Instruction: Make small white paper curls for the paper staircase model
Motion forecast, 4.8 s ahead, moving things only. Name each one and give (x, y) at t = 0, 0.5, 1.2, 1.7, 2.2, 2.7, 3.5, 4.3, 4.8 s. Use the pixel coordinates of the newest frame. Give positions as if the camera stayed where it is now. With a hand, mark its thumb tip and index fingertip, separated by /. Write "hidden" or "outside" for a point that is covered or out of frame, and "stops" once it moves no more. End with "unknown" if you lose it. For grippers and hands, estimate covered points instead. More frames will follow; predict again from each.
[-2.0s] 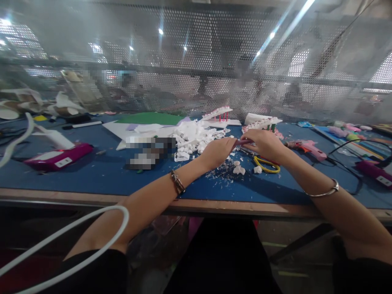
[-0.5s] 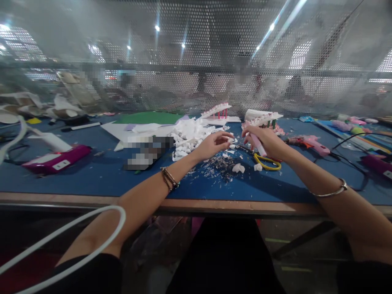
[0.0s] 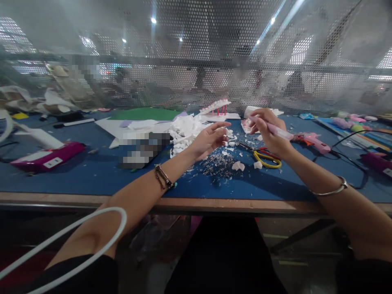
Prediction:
pink pen-shaped craft tool: (274, 129) (271, 138) (267, 141) (266, 143) (268, 143) (271, 141) (272, 143) (274, 140) (274, 139)
left hand: (226, 131)/(230, 125) (229, 134)/(232, 131) (226, 131)/(230, 130) (227, 131)/(231, 130) (228, 130)/(231, 131) (229, 130)/(229, 136) (230, 131)/(231, 137) (230, 132)/(232, 132) (231, 135)/(236, 130)
right hand: (255, 119)/(250, 118) (251, 127)/(245, 125) (247, 133)/(239, 139) (239, 138)/(237, 136) (241, 137)/(239, 136) (242, 135)/(241, 136) (244, 135)/(241, 137) (247, 132)/(243, 136) (247, 131)/(243, 135)

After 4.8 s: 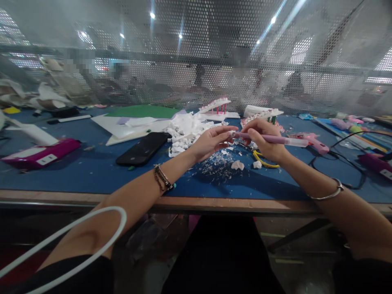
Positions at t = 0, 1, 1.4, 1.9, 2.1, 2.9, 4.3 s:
pink pen-shaped craft tool: (275, 139) (255, 154) (254, 150) (256, 151) (253, 148) (249, 155) (245, 151)
small white paper piece: (233, 134) (202, 155) stops
left hand: (231, 133)/(236, 129) (199, 149)/(204, 145) (133, 157)/(136, 142) (137, 156)/(134, 142) (149, 136)/(150, 133) (236, 136)/(237, 141) (146, 149)/(143, 136)
right hand: (248, 129)/(243, 134) (239, 142)/(239, 141) (239, 139)/(241, 138) (242, 138)/(243, 139) (240, 139)/(241, 140) (239, 141)/(241, 139) (237, 142)/(231, 135)

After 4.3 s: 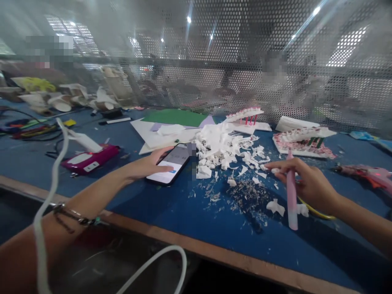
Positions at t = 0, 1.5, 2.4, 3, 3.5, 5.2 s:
pink pen-shaped craft tool: (292, 194) (284, 182) (281, 183) (279, 184) stops
left hand: (174, 165)/(172, 147) (177, 148)/(183, 141) (177, 152)/(185, 141) (183, 147)/(186, 142) (184, 146)/(186, 143) unknown
right hand: (279, 178)/(272, 167) (275, 171)/(275, 168) (274, 173)/(269, 168) (273, 174)/(269, 172) (272, 174)/(267, 171) (271, 180)/(262, 171)

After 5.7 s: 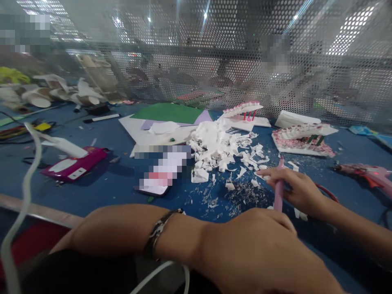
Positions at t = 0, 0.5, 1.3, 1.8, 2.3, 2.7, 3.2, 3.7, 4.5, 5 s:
pink pen-shaped craft tool: (279, 189) (279, 214) (335, 211) (320, 193) (310, 191) (315, 196) (319, 204) (318, 208) (321, 205) (321, 204)
small white paper piece: (230, 186) (241, 185) (258, 184) (258, 185) (259, 187) stops
right hand: (272, 184)/(263, 178) (272, 195)/(267, 190) (296, 193)/(286, 182) (275, 188)/(273, 186) (271, 188)/(272, 185) (274, 191)/(276, 188) (274, 193)/(277, 192) (276, 197)/(278, 195) (276, 194)/(279, 192) (279, 195)/(282, 194)

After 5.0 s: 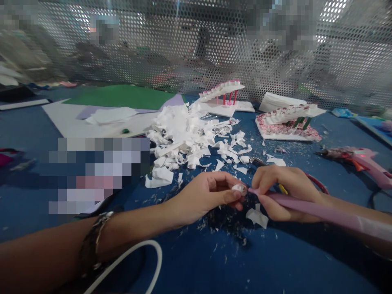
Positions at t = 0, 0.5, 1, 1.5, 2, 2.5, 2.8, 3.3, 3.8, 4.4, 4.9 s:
pink pen-shaped craft tool: (318, 212) (321, 213) (323, 213) (322, 219) (324, 222) (324, 226) (324, 230) (325, 226) (323, 225) (323, 228) (324, 224)
left hand: (246, 194)/(244, 194) (247, 193)/(244, 194) (247, 196)/(241, 193) (246, 203)/(234, 191) (246, 203)/(236, 193) (246, 205)/(236, 194) (246, 205)/(236, 194) (246, 205)/(236, 194) (247, 205)/(237, 195) (246, 207)/(236, 196) (248, 200)/(240, 195)
right hand: (261, 198)/(264, 198) (262, 201)/(265, 200) (261, 201)/(265, 202) (258, 201)/(262, 204) (258, 204)/(260, 205) (259, 203)/(262, 205) (258, 210)/(262, 211) (257, 208)/(261, 205) (259, 208)/(261, 208) (259, 210)/(262, 210) (258, 208)/(262, 206)

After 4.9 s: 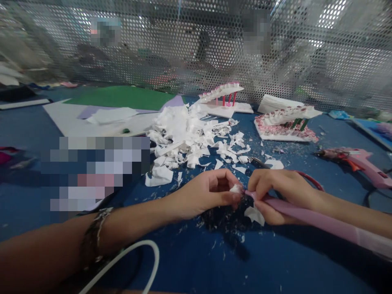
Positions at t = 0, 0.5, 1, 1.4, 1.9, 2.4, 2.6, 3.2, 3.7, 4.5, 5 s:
left hand: (246, 197)/(238, 193) (245, 190)/(241, 189) (245, 191)/(241, 190) (246, 192)/(240, 193) (245, 191)/(240, 192) (246, 193)/(240, 193) (244, 192)/(239, 192) (245, 190)/(238, 190) (245, 187)/(237, 188) (242, 183)/(247, 182) (243, 189)/(244, 186)
right hand: (256, 205)/(259, 203) (259, 201)/(264, 203) (259, 201)/(266, 205) (260, 201)/(265, 203) (259, 201)/(264, 202) (262, 203)/(267, 205) (261, 202)/(266, 205) (258, 200)/(264, 203) (257, 198)/(260, 200) (259, 194)/(262, 196) (258, 200)/(260, 202)

